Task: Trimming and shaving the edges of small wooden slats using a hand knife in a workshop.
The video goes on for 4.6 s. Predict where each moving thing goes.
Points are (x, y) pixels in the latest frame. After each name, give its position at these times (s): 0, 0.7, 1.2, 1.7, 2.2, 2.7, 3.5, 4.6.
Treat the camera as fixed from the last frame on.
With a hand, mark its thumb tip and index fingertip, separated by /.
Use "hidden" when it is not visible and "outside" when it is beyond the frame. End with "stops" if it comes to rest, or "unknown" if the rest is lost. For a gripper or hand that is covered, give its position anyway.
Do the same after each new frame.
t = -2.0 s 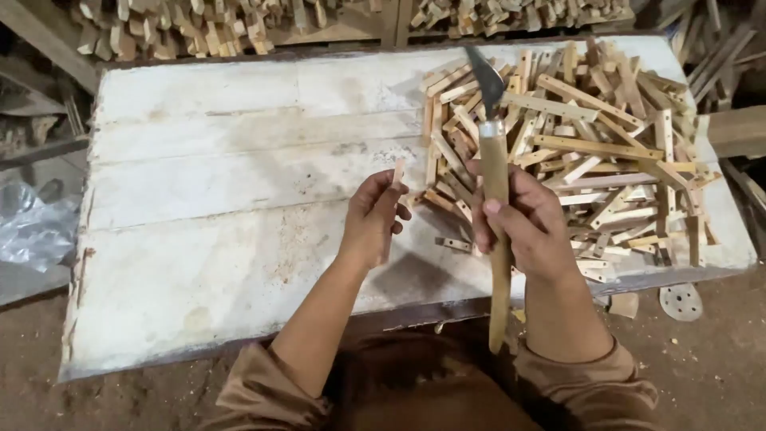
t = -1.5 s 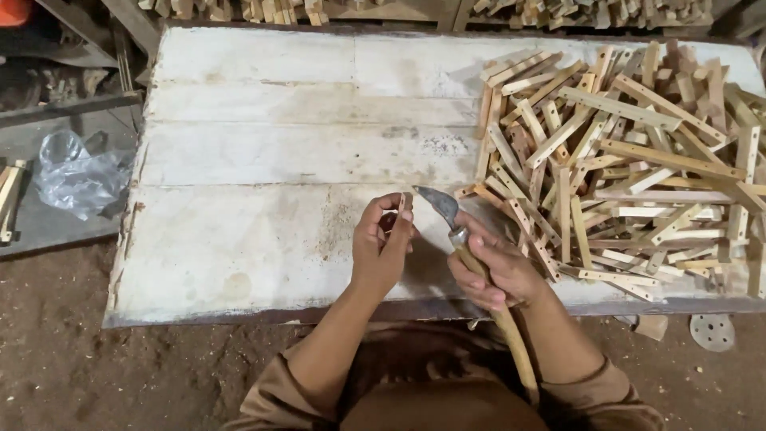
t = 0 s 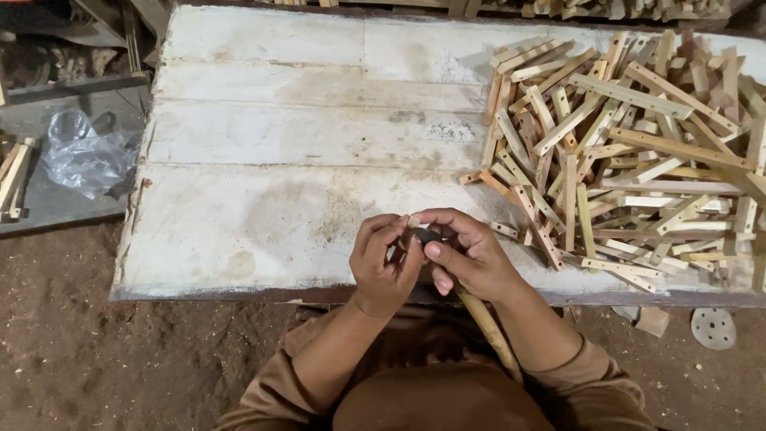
curved knife with long wooden handle: (472, 302) (470, 302) (475, 305) (474, 307) (500, 296) (477, 315) (474, 315) (482, 325)
pale wooden slat with holes: (407, 231) (405, 235) (413, 238) (413, 240) (415, 239) (414, 243) (414, 247) (416, 258)
left hand: (408, 228)/(404, 228) (406, 230)/(405, 225) (413, 235)/(411, 229) (417, 238)/(413, 228) (419, 238)/(424, 228) (421, 239)/(416, 233) (422, 246)/(418, 240) (431, 256)/(420, 248)
right hand: (431, 246)/(420, 221) (430, 252)/(417, 225) (437, 252)/(423, 227) (439, 253)/(426, 231) (476, 229)/(464, 206) (441, 268)/(428, 232) (440, 264)/(427, 239) (447, 272)/(433, 247)

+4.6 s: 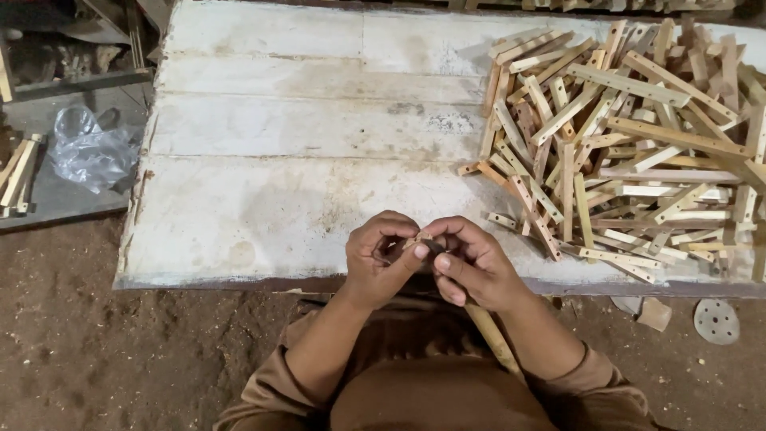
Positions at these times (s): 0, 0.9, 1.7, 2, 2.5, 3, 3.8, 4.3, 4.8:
curved knife with long wooden handle: (475, 310) (478, 312) (475, 313) (476, 311) (474, 307) (480, 308) (470, 311) (474, 307) (501, 293)
pale wooden slat with holes: (410, 244) (412, 237) (413, 247) (412, 247) (409, 244) (409, 235) (409, 247) (412, 242) (403, 264)
left hand: (425, 242)/(414, 234) (416, 240)/(421, 226) (425, 243)/(416, 238) (425, 244)/(414, 239) (420, 240)/(410, 238) (401, 229)/(422, 229) (418, 244)/(414, 247) (420, 235)/(417, 241) (418, 262)/(419, 267)
right hand: (441, 258)/(428, 233) (446, 257)/(430, 225) (440, 262)/(428, 233) (442, 260)/(429, 236) (442, 253)/(428, 234) (449, 250)/(432, 219) (439, 259)/(424, 239) (441, 253)/(427, 233) (485, 218)/(472, 198)

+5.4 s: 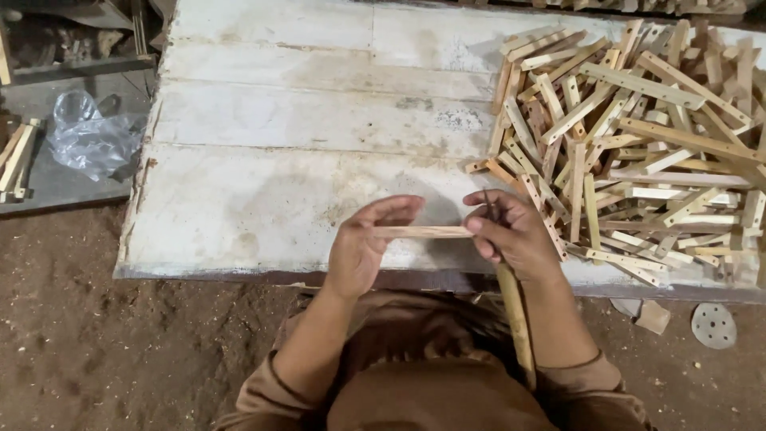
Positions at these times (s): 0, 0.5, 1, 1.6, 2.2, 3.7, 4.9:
curved knife with long wooden handle: (510, 287) (493, 293) (477, 297) (476, 298) (478, 299) (475, 311) (477, 308)
left hand: (379, 218)/(409, 199) (423, 245)/(429, 207) (425, 232)/(429, 205) (422, 233)/(428, 207) (424, 232)/(432, 206) (428, 235)/(423, 239) (422, 227)/(426, 243)
right hand: (474, 223)/(474, 204) (466, 223)/(454, 202) (447, 237)/(439, 214) (442, 239)/(435, 214) (450, 238)/(440, 213) (438, 254)/(426, 224) (443, 249)/(430, 221)

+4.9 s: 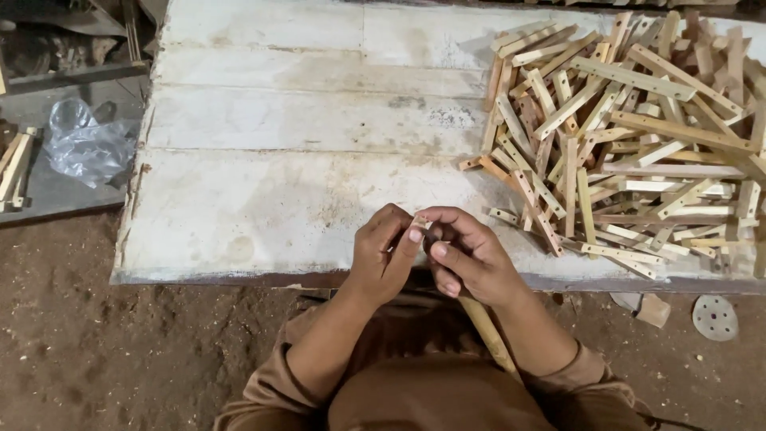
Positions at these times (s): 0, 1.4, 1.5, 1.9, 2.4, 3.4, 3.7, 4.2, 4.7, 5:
curved knife with long wooden handle: (472, 305) (476, 307) (473, 304) (468, 303) (468, 306) (475, 298) (471, 309) (479, 292) (483, 281) (493, 262)
pale wooden slat with holes: (416, 229) (407, 225) (413, 225) (415, 229) (414, 233) (404, 241) (414, 231) (414, 244) (419, 234) (409, 224)
left hand: (415, 225)/(419, 241) (394, 220)/(410, 222) (398, 221)/(417, 225) (402, 221)/(416, 232) (414, 230)/(417, 236) (406, 237)/(415, 242) (400, 228)/(419, 240) (402, 235)/(416, 260) (411, 254)/(418, 244) (401, 253)/(410, 240)
right hand: (437, 247)/(424, 219) (444, 244)/(429, 211) (439, 243)/(425, 214) (435, 246)/(425, 222) (433, 250)/(422, 227) (446, 233)/(431, 219) (435, 251)/(421, 218) (445, 225)/(433, 209) (438, 221)/(441, 193) (479, 182)/(461, 170)

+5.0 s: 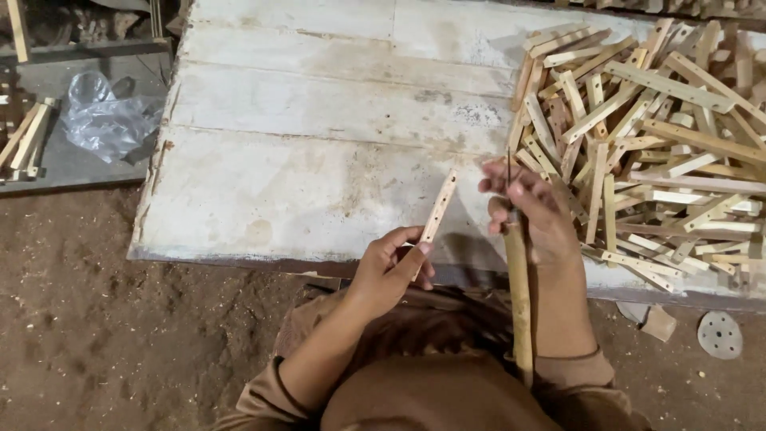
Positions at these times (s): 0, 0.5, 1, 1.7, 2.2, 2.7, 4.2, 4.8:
curved knife with long wooden handle: (517, 263) (442, 178) (307, 64) (291, 63) (466, 169) (618, 289) (489, 305) (495, 304)
pale wooden slat with holes: (436, 219) (382, 175) (245, 58) (215, 48) (215, 58) stops
reddish wooden slat with holes: (562, 217) (562, 217) (562, 217) (562, 217) (561, 204) (561, 190) (430, 223) (434, 226)
left hand: (425, 248)/(434, 235) (386, 203)/(375, 188) (240, 98)/(248, 94) (213, 94)/(216, 89) (440, 166)/(437, 141) (542, 196)/(542, 192) (434, 225)/(432, 208) (439, 223)/(438, 210)
right hand: (510, 182)/(490, 168) (390, 127)/(399, 133) (254, 22)/outside (225, 6)/(242, 2) (446, 71)/(419, 106) (663, 219)/(610, 207) (449, 240)/(439, 209) (465, 240)/(452, 209)

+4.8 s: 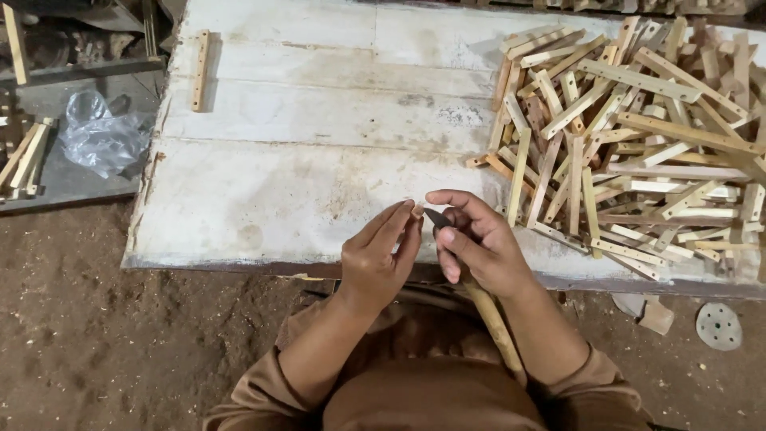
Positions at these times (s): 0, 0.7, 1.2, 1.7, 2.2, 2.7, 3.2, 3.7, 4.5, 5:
curved knife with long wooden handle: (478, 293) (496, 277) (474, 305) (476, 307) (477, 306) (477, 305) (490, 297) (472, 309) stops
reddish wooden slat with holes: (412, 219) (420, 226) (411, 229) (410, 234) (407, 233) (406, 234) (405, 224) (408, 235) (405, 239) (399, 243)
left hand: (419, 217)/(416, 204) (422, 228)/(432, 212) (420, 230)/(413, 227) (421, 235)/(411, 230) (422, 235)/(410, 228) (425, 238)/(411, 233) (401, 220)/(413, 220) (417, 232)/(411, 230) (422, 241)/(414, 235) (420, 245)/(408, 237)
right hand: (445, 233)/(432, 203) (476, 212)/(462, 190) (437, 250)/(422, 220) (436, 252)/(420, 223) (441, 251)/(421, 223) (439, 251)/(422, 225) (461, 232)/(444, 205) (432, 251)/(415, 218) (432, 254)/(417, 221) (436, 250)/(421, 231)

